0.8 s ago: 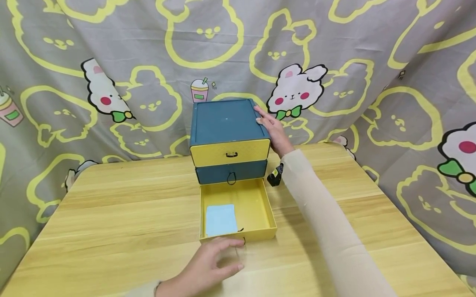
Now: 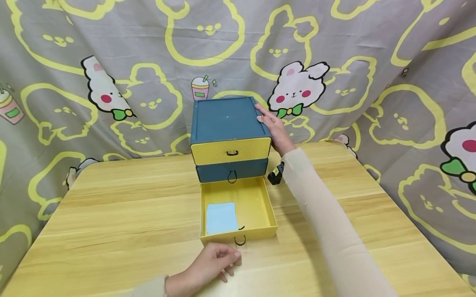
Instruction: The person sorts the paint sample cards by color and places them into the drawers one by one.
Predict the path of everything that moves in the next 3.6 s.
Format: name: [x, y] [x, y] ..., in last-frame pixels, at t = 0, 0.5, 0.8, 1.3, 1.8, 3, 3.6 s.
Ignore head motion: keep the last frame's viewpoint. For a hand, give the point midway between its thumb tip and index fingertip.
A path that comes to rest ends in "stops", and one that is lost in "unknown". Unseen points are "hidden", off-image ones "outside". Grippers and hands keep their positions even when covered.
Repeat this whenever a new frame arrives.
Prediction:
yellow drawer with black loop handle: [238, 214] [238, 213] [238, 212] [237, 204] [236, 198] [233, 187] [233, 188]
left hand: [241, 259] [247, 253] [246, 251] [243, 234] [242, 218] [239, 195] [236, 203]

